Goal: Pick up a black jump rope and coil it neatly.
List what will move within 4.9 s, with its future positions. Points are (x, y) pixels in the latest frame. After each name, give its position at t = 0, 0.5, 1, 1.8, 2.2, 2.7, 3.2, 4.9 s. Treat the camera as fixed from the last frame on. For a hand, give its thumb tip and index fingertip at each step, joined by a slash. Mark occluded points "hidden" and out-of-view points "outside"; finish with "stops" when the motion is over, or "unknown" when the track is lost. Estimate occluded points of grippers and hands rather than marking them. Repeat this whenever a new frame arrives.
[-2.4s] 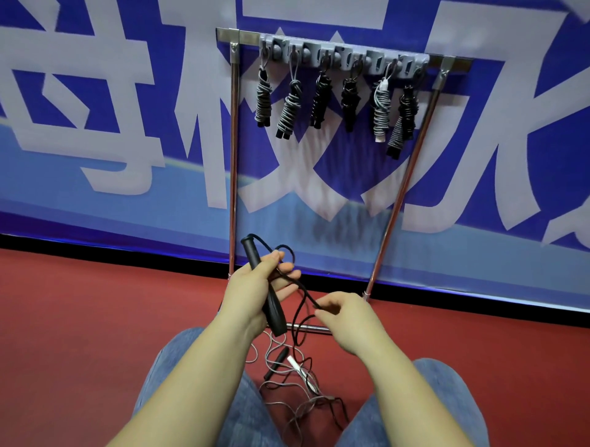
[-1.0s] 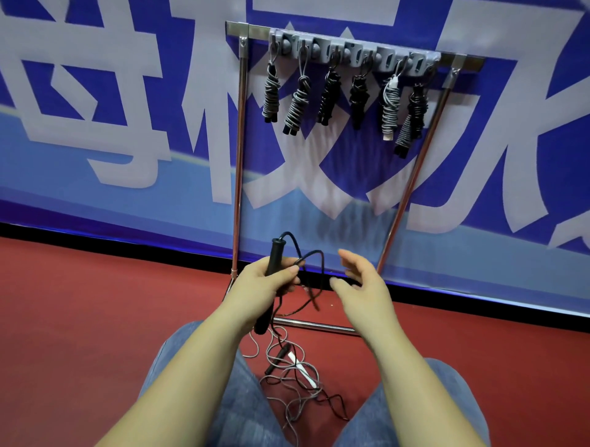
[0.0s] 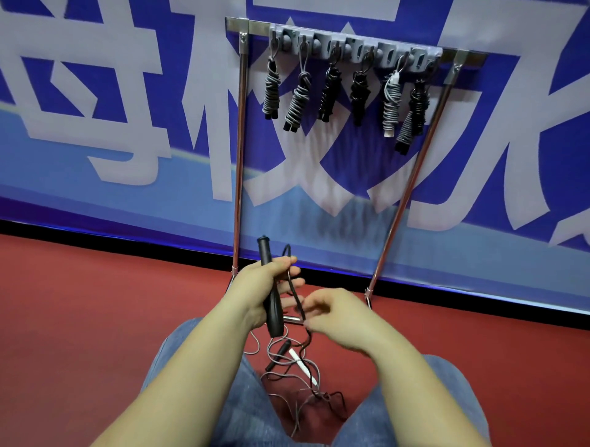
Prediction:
black jump rope: (272, 297) (284, 277) (274, 296) (278, 283) (267, 300) (287, 292) (272, 297) (292, 255)
left hand: (293, 259)/(300, 259) (307, 288)/(317, 285) (292, 260)/(300, 255) (299, 291)/(304, 288) (285, 258)/(294, 257) (309, 302)/(315, 300) (292, 262)/(299, 258) (308, 237)/(314, 234)
right hand: (305, 322)/(294, 316) (339, 254)/(336, 253) (307, 317)/(304, 318) (333, 269)/(324, 271) (306, 309)/(306, 314) (321, 266)/(319, 269) (299, 301)/(303, 305) (320, 243)/(318, 245)

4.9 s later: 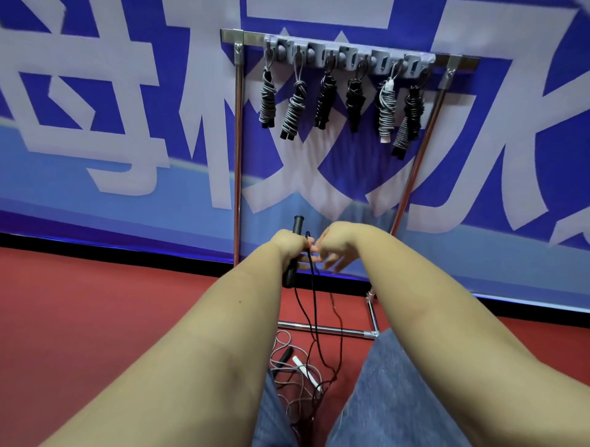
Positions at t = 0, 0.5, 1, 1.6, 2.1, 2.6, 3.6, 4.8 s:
black jump rope: (292, 265) (285, 264) (283, 272) (285, 296) (290, 286) (291, 270) (289, 275) (295, 269)
left hand: (307, 246)/(313, 243) (304, 243)/(310, 244) (300, 253)/(306, 251) (312, 281)/(320, 275) (310, 267)/(316, 263) (307, 254)/(311, 250) (300, 263)/(303, 259) (308, 255)/(311, 251)
right hand: (320, 252)/(317, 254) (311, 255)/(317, 268) (319, 256)/(314, 257) (322, 253)/(323, 262) (319, 272)/(315, 260) (304, 290)/(300, 289) (304, 260)/(302, 259) (312, 277)/(310, 272)

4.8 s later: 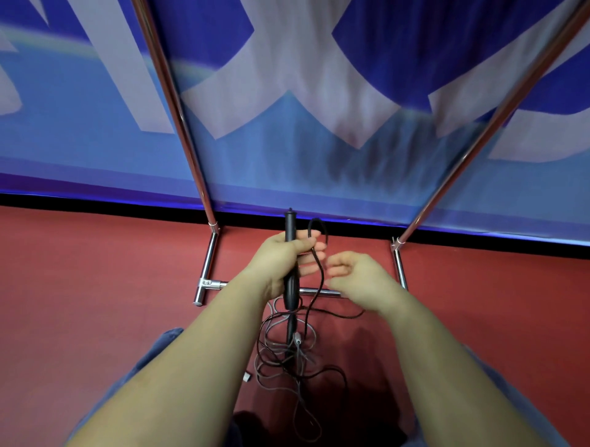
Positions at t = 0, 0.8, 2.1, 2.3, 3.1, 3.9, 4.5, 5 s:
black jump rope: (291, 272) (285, 281) (287, 269) (298, 284) (300, 279) (302, 219) (287, 237) (330, 283)
left hand: (315, 240)/(321, 234) (314, 250)/(316, 249) (310, 232)/(319, 232) (326, 256)/(333, 264) (338, 265)/(344, 276) (318, 227)/(328, 232) (287, 259)/(283, 258) (314, 321)/(331, 318)
right hand: (324, 282)/(319, 268) (328, 261)/(329, 245) (325, 256)/(325, 260) (337, 241)/(333, 243) (350, 215)/(358, 237) (335, 231)/(330, 258) (308, 262)/(317, 272) (343, 223)/(322, 262)

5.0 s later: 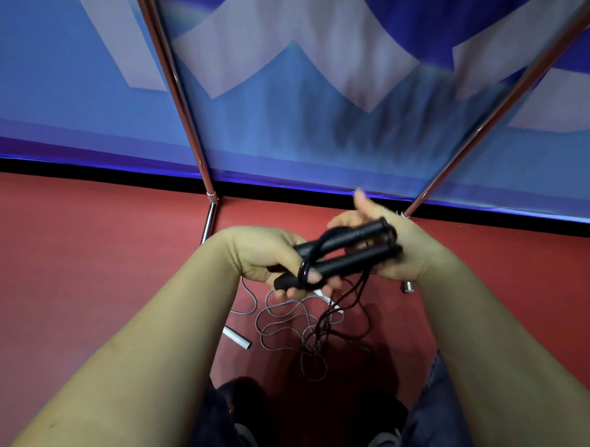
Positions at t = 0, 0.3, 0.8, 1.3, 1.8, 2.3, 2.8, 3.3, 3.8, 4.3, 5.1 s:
black jump rope: (336, 255) (329, 227) (359, 211) (339, 195) (303, 210) (329, 267) (343, 231) (296, 205) (324, 256) (341, 233) (297, 222)
left hand: (319, 295)/(337, 292) (318, 232)/(348, 252) (341, 198)/(327, 203) (309, 173)/(319, 188) (277, 180)/(278, 195) (316, 228)/(314, 247) (321, 199)/(339, 226) (267, 176)/(274, 200) (313, 214)/(320, 228) (318, 201)/(331, 222) (280, 188)/(285, 207)
right hand: (354, 190)/(328, 232) (337, 177)/(325, 198) (382, 176)/(369, 187) (299, 206)/(301, 225) (282, 253)/(285, 255) (313, 232)/(331, 259) (332, 213)/(322, 242) (279, 247)/(276, 254) (317, 231)/(325, 256) (332, 211)/(328, 235) (304, 237)/(309, 244)

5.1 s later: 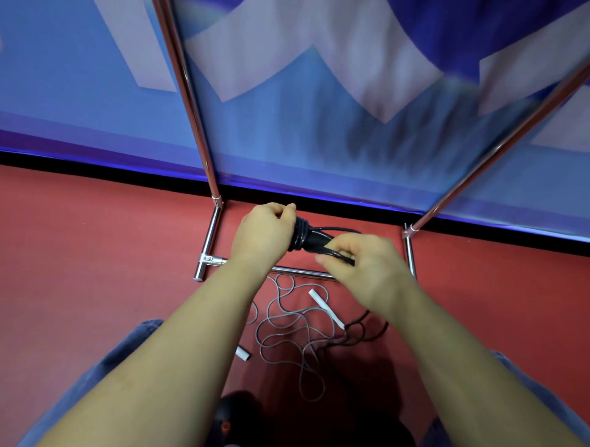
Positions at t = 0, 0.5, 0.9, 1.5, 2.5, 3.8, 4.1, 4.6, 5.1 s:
black jump rope: (309, 238) (339, 275) (350, 261) (327, 224) (329, 268) (299, 222) (310, 252) (322, 262) (320, 214)
left hand: (291, 200)/(296, 220) (330, 226)/(335, 244) (332, 215)/(343, 241) (296, 192)/(308, 212) (320, 222)/(322, 241) (272, 185)/(275, 207) (301, 211)/(296, 231) (321, 216)/(326, 235) (286, 186)/(300, 201)
right hand: (316, 255)/(321, 263) (327, 251)/(344, 269) (342, 224)/(333, 257) (322, 244)/(307, 259) (327, 250)/(355, 276) (305, 264)/(298, 263) (329, 250)/(329, 247) (336, 237)/(350, 273) (337, 227)/(320, 256)

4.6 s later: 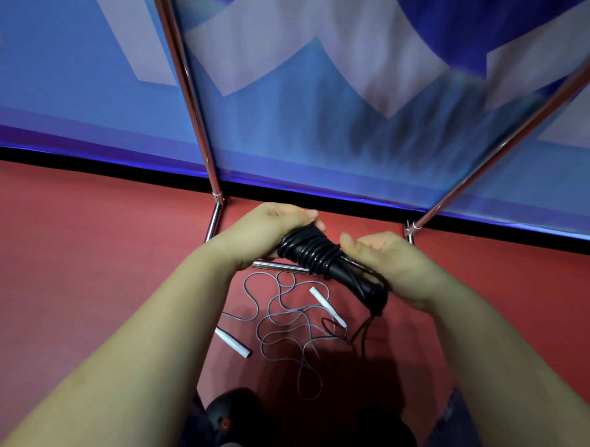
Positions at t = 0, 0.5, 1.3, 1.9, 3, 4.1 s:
black jump rope: (324, 259) (322, 210) (321, 249) (326, 214) (325, 229) (333, 242)
left hand: (323, 213)/(328, 232) (288, 182)/(302, 197) (310, 206)/(317, 218) (291, 186)/(304, 201) (297, 189)/(309, 203) (334, 241)/(349, 268)
right hand: (338, 234)/(352, 270) (339, 224)/(322, 253) (345, 241)/(353, 271) (348, 227)/(330, 250) (355, 229)/(359, 250) (359, 205)/(360, 232)

